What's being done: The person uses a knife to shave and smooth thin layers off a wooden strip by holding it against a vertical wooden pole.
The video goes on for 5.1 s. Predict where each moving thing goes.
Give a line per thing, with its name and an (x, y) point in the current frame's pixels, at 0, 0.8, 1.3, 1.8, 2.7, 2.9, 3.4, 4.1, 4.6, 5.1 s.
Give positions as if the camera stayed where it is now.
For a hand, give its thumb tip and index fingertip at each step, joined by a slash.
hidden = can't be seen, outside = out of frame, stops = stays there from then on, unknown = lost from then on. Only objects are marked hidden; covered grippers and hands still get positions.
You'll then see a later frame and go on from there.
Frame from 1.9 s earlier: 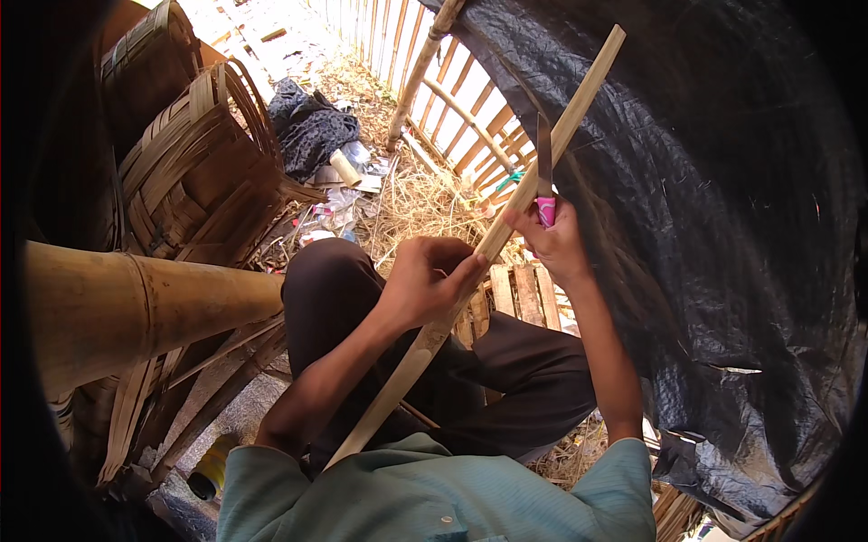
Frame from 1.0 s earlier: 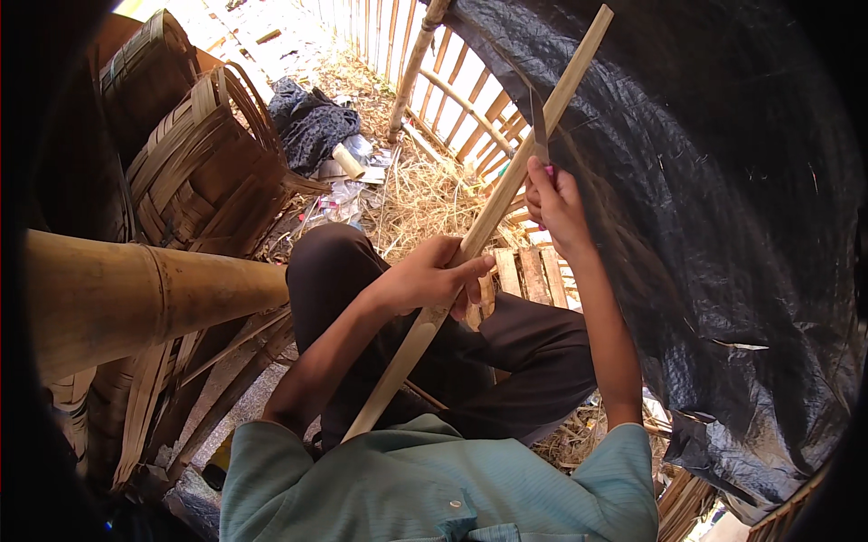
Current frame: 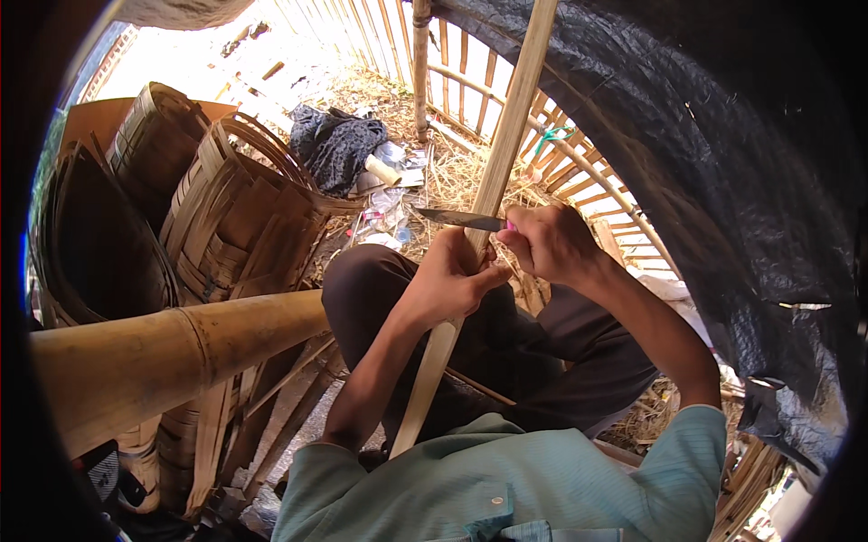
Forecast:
long bamboo strip: (488, 201) (467, 196) (471, 191) (473, 194) (461, 192) (456, 197) (457, 196) (463, 202) (463, 195) (465, 201)
knife with pink handle: (483, 222) (461, 224) (465, 223) (470, 229) (460, 214) (451, 230) (451, 228) (452, 238) (463, 215) (462, 236)
left hand: (509, 265)/(483, 271) (481, 254)/(471, 252) (469, 243)/(474, 257) (465, 224)/(474, 243) (441, 210)/(459, 241) (442, 212)/(458, 244) (441, 207)/(456, 239) (448, 204)/(468, 239) (448, 206)/(465, 238) (454, 210)/(472, 240)
right hand: (494, 231)/(517, 228) (478, 232)/(505, 227) (478, 236)/(505, 230) (480, 243)/(510, 232) (466, 231)/(499, 226) (465, 236)/(496, 229) (465, 230)/(498, 225) (465, 247)/(492, 239) (481, 221)/(506, 223) (481, 231)/(514, 229)

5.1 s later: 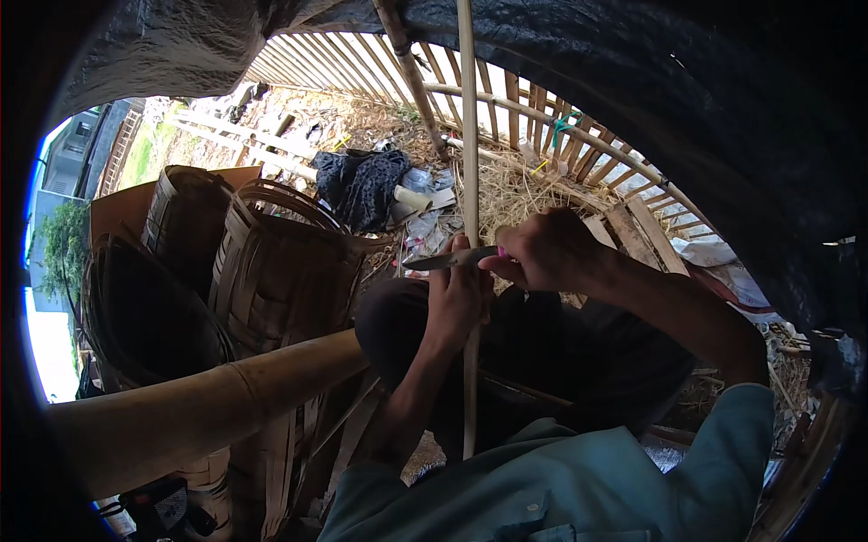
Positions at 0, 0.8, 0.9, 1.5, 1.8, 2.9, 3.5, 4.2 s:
long bamboo strip: (471, 221) (480, 219) (480, 219) (488, 207) (482, 215) (479, 210) (492, 210) (488, 201)
knife with pink handle: (473, 255) (480, 250) (479, 246) (486, 226) (482, 245) (486, 233) (497, 179) (489, 222)
left hand: (461, 232)/(486, 256) (469, 232)/(487, 256) (471, 230)/(488, 256) (475, 228)/(495, 259) (471, 228)/(492, 258) (482, 235)/(492, 261) (499, 237)/(498, 254) (502, 243)/(499, 264)
right hand: (489, 247)/(525, 236) (490, 259)/(522, 248) (487, 254)/(523, 245) (504, 227)/(534, 221) (494, 254)/(527, 239) (499, 237)/(533, 232) (515, 178)/(544, 190) (496, 216)/(534, 214)

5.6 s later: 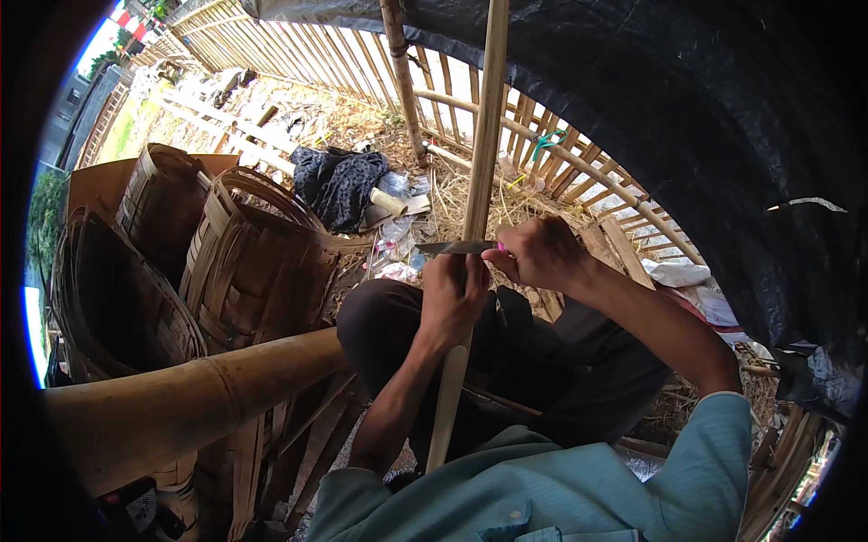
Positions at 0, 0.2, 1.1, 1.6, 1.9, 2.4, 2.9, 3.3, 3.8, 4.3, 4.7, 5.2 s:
long bamboo strip: (475, 221) (467, 220) (451, 218) (455, 209) (461, 219) (470, 211) (473, 224) (473, 221) (477, 234) (482, 220) stops
knife with pink handle: (476, 247) (469, 244) (452, 241) (457, 227) (458, 249) (470, 229) (482, 188) (468, 255) (483, 221) (481, 254) (479, 244) (516, 174)
left hand: (479, 247)/(481, 259) (470, 243)/(475, 256) (452, 238)/(464, 256) (455, 235)/(467, 253) (456, 239)/(473, 254) (464, 237)/(481, 250) (470, 242)/(487, 253) (474, 247)/(486, 253) (486, 254)/(492, 255) (489, 255)/(492, 253) (490, 252)/(493, 249) (473, 243)/(491, 235)
right hand: (480, 250)/(514, 243) (472, 249)/(510, 240) (457, 247)/(496, 240) (466, 231)/(501, 230) (471, 254)/(507, 246) (476, 235)/(511, 232) (489, 206)/(519, 211) (479, 254)/(513, 247) (489, 229)/(522, 224) (489, 261)/(520, 250) (492, 246)/(524, 239) (491, 186)/(516, 194)

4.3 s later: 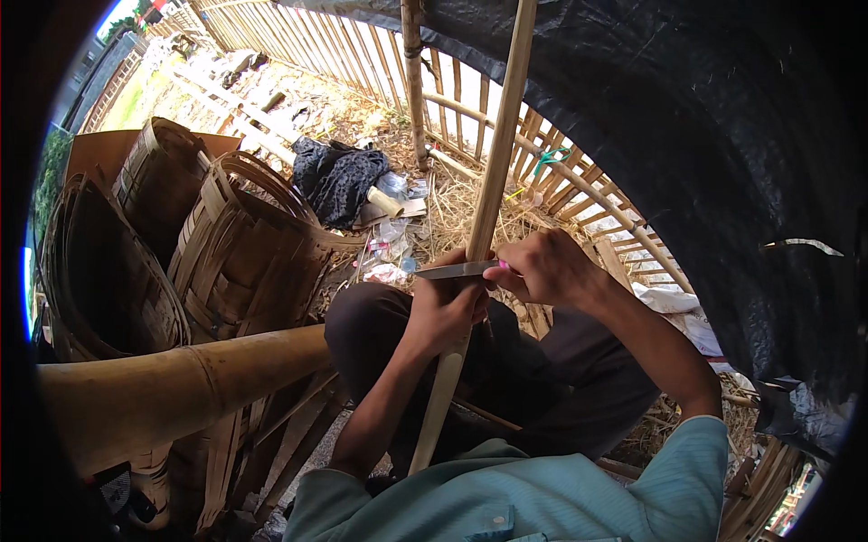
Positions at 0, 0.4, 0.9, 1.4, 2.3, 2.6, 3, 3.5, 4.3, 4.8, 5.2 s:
long bamboo strip: (481, 233) (481, 230) (486, 231) (493, 232) (537, 240) (566, 253) (573, 266) (586, 278) (585, 280) (580, 254) (591, 240)
knife with pink handle: (477, 267) (476, 256) (520, 190) (514, 174) (578, 221) (582, 206) (595, 244) (616, 250) (614, 252) (636, 218) (611, 265)
left hand: (485, 269)/(488, 268) (486, 266)/(489, 263) (470, 255)/(489, 248) (488, 246)/(497, 241) (548, 217)/(539, 218) (566, 231)/(558, 228) (540, 282)/(541, 273) (537, 292)/(535, 290) (539, 318)/(550, 319) (569, 297)/(569, 290) (573, 281)/(567, 284)
right hand: (484, 275)/(516, 267) (489, 260)/(521, 255) (494, 199)/(517, 209) (496, 199)/(513, 199) (565, 233)/(552, 235) (562, 253)/(555, 262) (572, 258)/(575, 269) (594, 256)/(593, 267) (593, 261)/(592, 270) (646, 229)/(619, 230) (620, 270)/(612, 264)

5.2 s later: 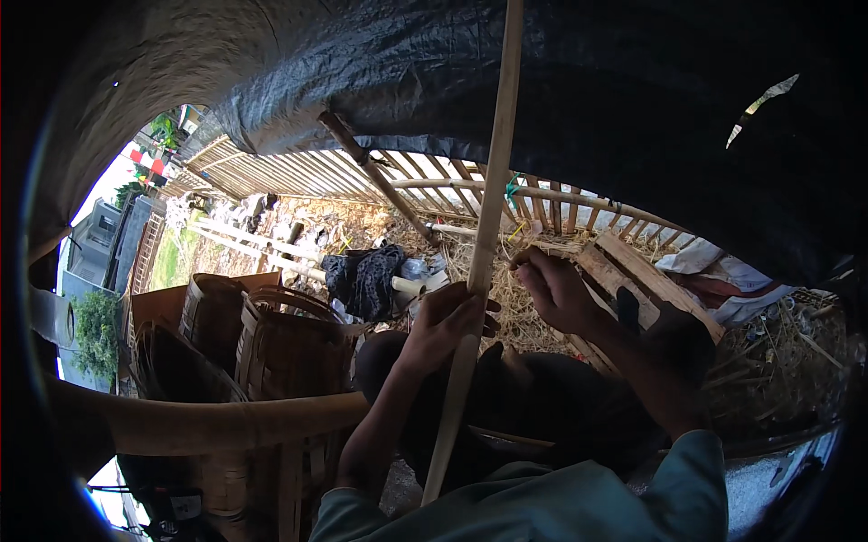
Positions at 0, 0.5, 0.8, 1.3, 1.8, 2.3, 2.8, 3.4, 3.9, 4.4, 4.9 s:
long bamboo strip: (484, 255) (481, 252) (483, 255) (488, 256) (490, 259) (492, 260) (500, 260) stops
knife with pink handle: (514, 266) (488, 280) (487, 282) (485, 280) (486, 284) (494, 284) (493, 279) (489, 289) (488, 292) stops
left hand: (478, 295)/(484, 299) (464, 286)/(483, 295) (475, 291)/(489, 294) (484, 292)/(492, 297) (482, 294)/(489, 302) (484, 286)/(495, 298) (497, 288)/(506, 303) (500, 292)/(506, 309) (499, 297)/(504, 313) (491, 294)/(500, 306) (494, 296)/(502, 318)
right hand: (523, 266)/(519, 264) (510, 283)/(509, 279) (501, 292)/(509, 281) (496, 295)/(508, 278) (498, 295)/(512, 279) (506, 296)/(518, 279) (507, 291)/(521, 283) (505, 294)/(523, 290) (497, 299)/(518, 294) stops

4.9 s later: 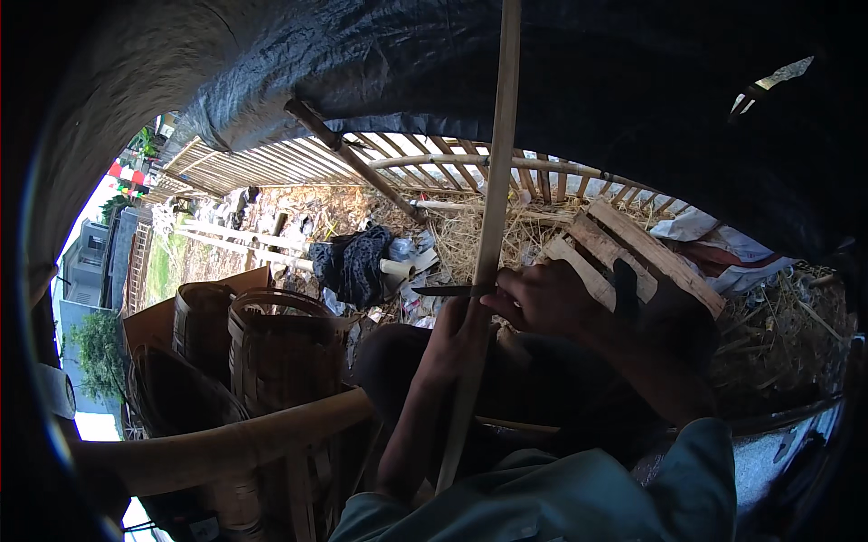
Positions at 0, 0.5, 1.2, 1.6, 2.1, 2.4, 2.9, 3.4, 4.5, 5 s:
long bamboo strip: (488, 255) (485, 261) (484, 262) (478, 252) (466, 264) (468, 263) (473, 264) stops
knife with pink handle: (472, 290) (471, 291) (469, 289) (469, 267) (472, 253) (464, 297) (460, 302) (461, 303) (460, 307) (462, 298)
left hand: (481, 290)/(492, 312) (488, 303)/(484, 315) (482, 297)/(487, 297) (480, 292)/(478, 291) (472, 296)/(471, 298) (470, 305)/(477, 308) (479, 311)/(480, 309) (486, 310)/(487, 295) (453, 292)/(477, 305) (483, 317)/(488, 310)
right hand: (488, 297)/(511, 287) (484, 296)/(513, 286) (479, 299)/(509, 286) (478, 277)/(502, 266) (484, 262)/(505, 254) (478, 302)/(502, 289) (471, 312)/(500, 299) (474, 310)/(504, 299) (476, 315)/(501, 300) (477, 304)/(499, 290)

